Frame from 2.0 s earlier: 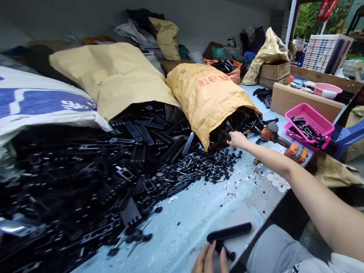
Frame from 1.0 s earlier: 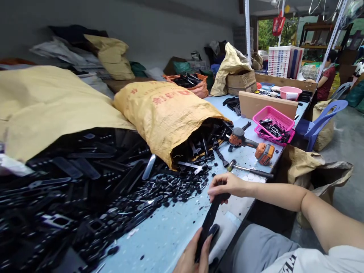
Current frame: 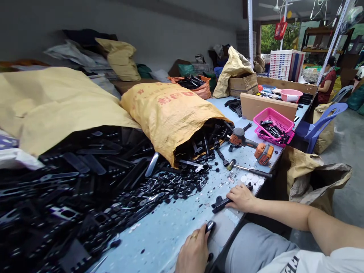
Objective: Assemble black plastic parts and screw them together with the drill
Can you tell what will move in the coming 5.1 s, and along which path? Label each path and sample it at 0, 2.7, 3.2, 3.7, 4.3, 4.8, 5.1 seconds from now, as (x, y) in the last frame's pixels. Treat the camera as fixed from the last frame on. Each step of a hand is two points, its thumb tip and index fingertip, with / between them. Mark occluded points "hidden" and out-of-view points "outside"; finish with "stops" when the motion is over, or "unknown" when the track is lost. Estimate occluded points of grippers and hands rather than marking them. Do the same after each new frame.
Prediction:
black plastic folding stand body: (208, 229) hidden hidden hidden (213, 235) (207, 237) (208, 238)
black plastic T-ended arm: (223, 203) (227, 199) (224, 202) (227, 183) (229, 228) (219, 235) (219, 231)
right hand: (225, 209)/(230, 200) (236, 184)/(239, 170) (230, 204)/(232, 195) (229, 191)/(234, 185) (233, 230)/(235, 219) (224, 235)/(231, 224) (221, 234)/(227, 220)

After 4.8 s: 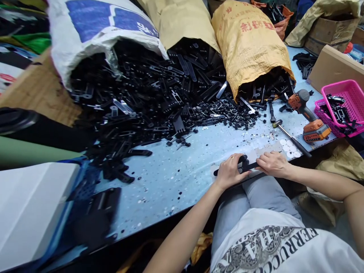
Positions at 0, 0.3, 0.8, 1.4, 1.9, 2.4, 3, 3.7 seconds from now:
black plastic folding stand body: (240, 160) (241, 161) (240, 159) (236, 158) (222, 160) (226, 160) (239, 160) (237, 159)
black plastic T-ended arm: (251, 166) (252, 163) (252, 161) (249, 147) (249, 153) (248, 157) (247, 162) (252, 161)
left hand: (250, 171)/(244, 157) (250, 170)/(243, 156) (249, 168)/(244, 154) (228, 161)/(231, 155) (246, 150)/(245, 139) (264, 147)/(258, 136) (247, 167)/(243, 157) (238, 135)/(240, 129)
right hand: (255, 168)/(260, 165) (253, 167)/(259, 161) (252, 165)/(258, 157) (252, 149)/(259, 149) (252, 156)/(256, 152) (253, 155)/(254, 153) (251, 164)/(254, 160) (257, 159)/(259, 154)

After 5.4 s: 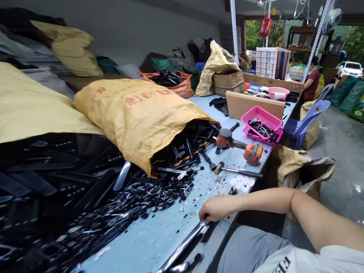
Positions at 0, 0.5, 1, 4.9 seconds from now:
black plastic folding stand body: (182, 249) (183, 248) (185, 249) outside
right hand: (207, 219)/(204, 222) (205, 221)/(201, 224) (208, 220)/(205, 226) outside

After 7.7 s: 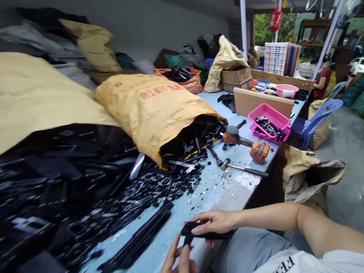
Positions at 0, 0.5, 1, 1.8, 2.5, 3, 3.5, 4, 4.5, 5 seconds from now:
black plastic folding stand body: (198, 230) (193, 241) (192, 236) (188, 231) (181, 247) (207, 246) (206, 242) (201, 248) (206, 242) (199, 252)
black plastic T-ended arm: (214, 155) (214, 155) (214, 155) (214, 155) (214, 155) (225, 167) (220, 242) (211, 248) (215, 238) (225, 221)
right hand: (190, 234)/(185, 226) (194, 256)/(181, 238) (191, 253)/(177, 241) (186, 241)/(174, 229) (180, 264)/(168, 250) (215, 159)/(216, 151) (228, 240)/(230, 229) (217, 243)/(220, 231) (219, 235)/(223, 224) (193, 186)/(188, 181)

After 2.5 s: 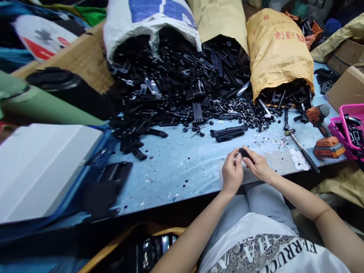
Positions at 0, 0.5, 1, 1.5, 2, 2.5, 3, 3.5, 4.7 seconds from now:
black plastic folding stand body: (244, 154) (251, 167) (252, 165) (248, 165) (251, 165) (245, 166) (245, 166) (244, 166) (265, 222)
black plastic T-ended arm: (286, 120) (287, 132) (262, 175) (259, 172) (261, 169) (271, 166) (271, 166) (261, 168) hidden
left hand: (239, 158)/(240, 150) (244, 167)/(249, 161) (254, 169)/(257, 163) (257, 177)/(254, 161) (260, 176)/(256, 162) (255, 125)/(257, 127) (223, 168)/(226, 168) (227, 168)/(232, 170) unknown
right hand: (245, 163)/(242, 149) (286, 119)/(290, 114) (267, 178)/(269, 173) (264, 174)/(266, 169) (264, 170)/(268, 166) (265, 125)/(263, 120) (265, 152)/(263, 151) (262, 161)/(261, 164) (265, 207)/(249, 202)

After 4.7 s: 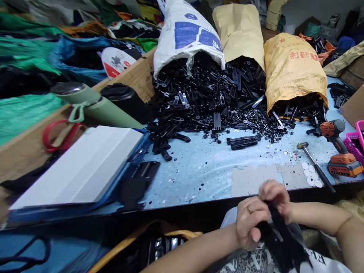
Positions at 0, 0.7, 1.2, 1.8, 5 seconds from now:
black plastic folding stand body: (278, 231) (242, 134) stops
long black plastic bar: hidden (254, 106) (263, 109) (274, 169) (263, 169)
short black plastic piece: hidden hidden (200, 122) (252, 165) (257, 182)
right hand: (278, 215)/(261, 208) (256, 103)/(254, 103) (261, 101)/(259, 98) (267, 161)/(262, 155) unknown

